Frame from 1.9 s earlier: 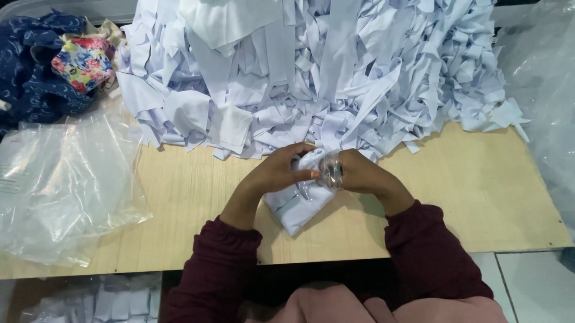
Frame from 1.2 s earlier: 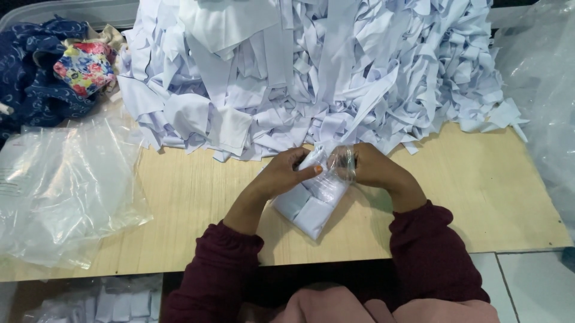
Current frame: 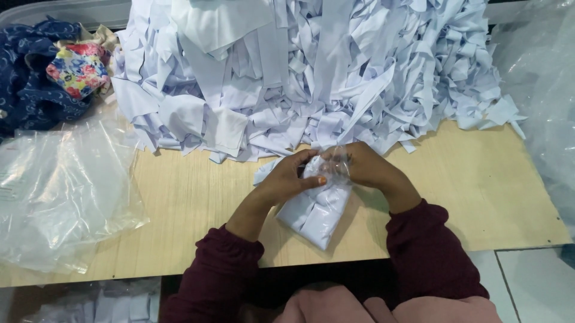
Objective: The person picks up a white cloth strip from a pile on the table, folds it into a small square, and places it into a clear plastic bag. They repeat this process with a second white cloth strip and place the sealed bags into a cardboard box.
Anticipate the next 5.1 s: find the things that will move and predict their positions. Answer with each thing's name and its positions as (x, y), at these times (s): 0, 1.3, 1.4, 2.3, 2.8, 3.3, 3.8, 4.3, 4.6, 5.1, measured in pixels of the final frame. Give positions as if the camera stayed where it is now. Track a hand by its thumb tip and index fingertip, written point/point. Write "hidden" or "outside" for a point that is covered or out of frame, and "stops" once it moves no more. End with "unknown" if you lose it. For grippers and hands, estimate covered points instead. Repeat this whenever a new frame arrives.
clear bag filled with folded white cloths: (317, 205) (320, 203) (320, 203) (296, 227) (306, 226) (305, 230) (304, 235) (305, 231) (307, 232) (311, 238)
left hand: (327, 183)/(324, 156) (323, 169)/(318, 169) (320, 168)/(317, 168) (299, 198)/(291, 192) (300, 220)/(291, 204) (297, 210)/(292, 212) (306, 209)/(301, 204) (303, 206)/(296, 204) (316, 202)/(310, 200) (294, 197)/(298, 195)
right hand: (322, 170)/(324, 168) (331, 169)/(335, 164) (333, 156)/(336, 154) (313, 189)/(311, 158) (307, 190)/(304, 179) (307, 194)/(320, 191) (313, 206)/(350, 200) (305, 182)/(319, 206) (304, 188)/(320, 200) (343, 130)/(330, 135)

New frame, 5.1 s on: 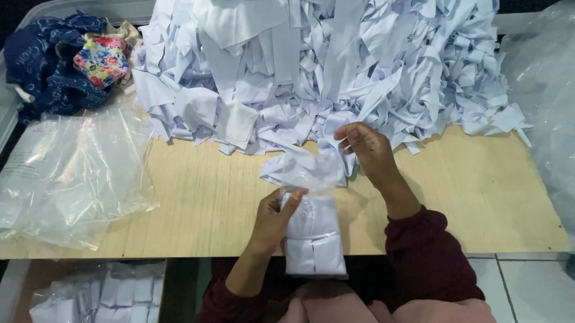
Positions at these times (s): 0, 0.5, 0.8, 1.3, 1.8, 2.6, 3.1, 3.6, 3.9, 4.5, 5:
clear bag filled with folded white cloths: (314, 231) (317, 214) (303, 199) (300, 183) (312, 206) (309, 206) (313, 204) (315, 204) (307, 224) (300, 208) (250, 233)
left hand: (298, 191)/(303, 190) (310, 201)/(299, 182) (290, 179)/(282, 175) (298, 186)/(282, 181) (279, 174)/(281, 176) (263, 174)/(272, 167) (268, 171)/(275, 172) (307, 185)/(301, 183) (307, 205)/(307, 204) (265, 214)/(252, 196) (204, 254)/(203, 242)
right hand: (349, 129)/(336, 134) (323, 148)/(315, 150) (301, 201)/(297, 156) (302, 186)/(301, 148) (325, 146)/(320, 155) (316, 165)/(308, 148) (320, 162)/(314, 153) (325, 145)/(317, 144) (310, 178)/(311, 183) (309, 164)/(306, 170) (258, 185)/(255, 188)

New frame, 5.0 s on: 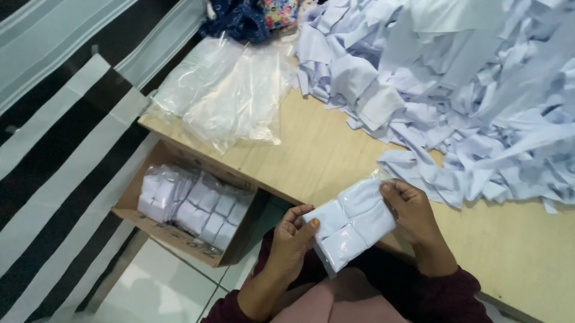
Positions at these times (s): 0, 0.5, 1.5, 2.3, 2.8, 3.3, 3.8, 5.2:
clear bag filled with folded white cloths: (350, 224) (264, 195) (220, 208) (216, 194) (220, 202) (220, 202) (220, 202) hidden
empty clear plastic bag: hidden hidden hidden hidden (264, 107) (278, 89) (296, 87) (523, 148)
left hand: (316, 220)/(311, 210) (230, 202)/(225, 192) (200, 225)/(197, 213) (200, 172)/(199, 165) (283, 131)/(270, 130) (262, 120)/(265, 112) (256, 117)/(234, 110) (441, 89)/(444, 88)
right hand: (382, 187)/(376, 188) (284, 153)/(282, 158) (227, 183)/(230, 183) (214, 173)/(213, 163) (281, 117)/(286, 112) (310, 93)/(293, 74) (339, 76)/(344, 75) (473, 163)/(475, 154)

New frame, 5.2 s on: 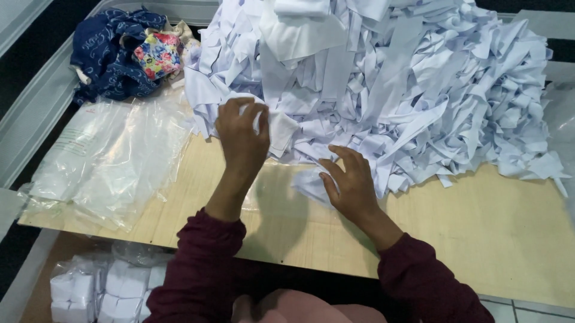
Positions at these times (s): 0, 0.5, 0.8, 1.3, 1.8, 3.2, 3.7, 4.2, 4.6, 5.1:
wide white cloth piece: (304, 38) (302, 35) (315, 153) (350, 134) (384, 180) (381, 241) (404, 252) stops
tapered white cloth strip with dark line: hidden hidden hidden hidden hidden (326, 146) (368, 155) (460, 139) (389, 227) (385, 229)
left hand: (262, 113)/(264, 112) (309, 70)/(309, 68) (317, 137)/(318, 132) (347, 91)/(342, 109) (315, 128)/(314, 156) (321, 115)/(324, 124) (392, 168)/(377, 123) (326, 132)/(334, 133) (335, 223)/(330, 239) (310, 235)/(325, 229)
right hand: (322, 173)/(322, 162) (330, 176)/(327, 167) (328, 173)/(344, 142) (372, 161)/(379, 134) (456, 164)/(453, 159) (393, 224)/(392, 221) (381, 150)/(382, 144) (542, 119)/(533, 123) (465, 226)/(457, 233) (458, 229)/(455, 223)

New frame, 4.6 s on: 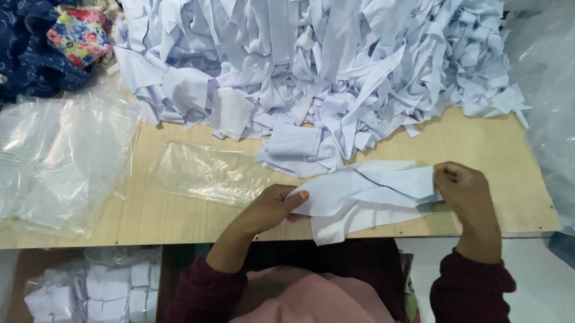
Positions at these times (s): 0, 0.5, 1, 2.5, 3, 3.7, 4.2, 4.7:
tapered white cloth strip with dark line: (364, 188) (362, 191) (361, 193) (348, 189) (346, 187) (347, 196) (338, 198) (338, 198)
folded white cloth bundle: (295, 142) (295, 142) (295, 142) (295, 142) (295, 142) (295, 142) (291, 142) (268, 110)
left hand: (308, 194)/(306, 210) (285, 209)/(299, 201) (299, 216)/(295, 223) (308, 184)/(305, 179) (313, 188)/(310, 186) (291, 220)/(295, 213) (291, 167)/(292, 157) (245, 89)/(260, 90)
right hand: (437, 176)/(430, 185) (432, 181)/(428, 174) (434, 177)/(435, 160) (394, 169)/(404, 157) (386, 204)/(394, 199) (404, 197)/(396, 184) (371, 195)/(374, 178) (376, 194)/(380, 181)

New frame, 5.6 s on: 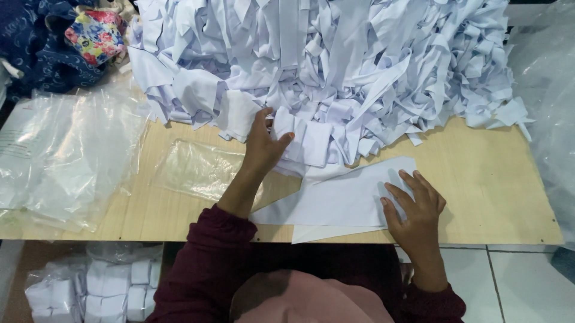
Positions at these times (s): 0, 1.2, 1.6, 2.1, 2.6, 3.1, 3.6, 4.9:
wide white cloth piece: (332, 232) (332, 232) (332, 232) (332, 232) (332, 232) (332, 232) (332, 232) (365, 208)
white cloth strip: hidden (336, 153) (410, 172) (362, 199) (350, 197) (353, 200) (345, 200) (367, 223)
left hand: (291, 133)/(271, 108) (328, 119)/(339, 128) (370, 215)/(370, 204) (315, 207)/(314, 180) (306, 194)/(303, 170) (307, 196)/(299, 170) (278, 199)/(276, 180) (309, 220)/(315, 218)
right hand: (384, 197)/(386, 187) (384, 203)/(428, 173) (448, 149)/(456, 156) (418, 194)/(430, 180) (395, 191)/(396, 188) (413, 176)/(422, 165) (398, 193)/(402, 188) (414, 219)/(412, 211)

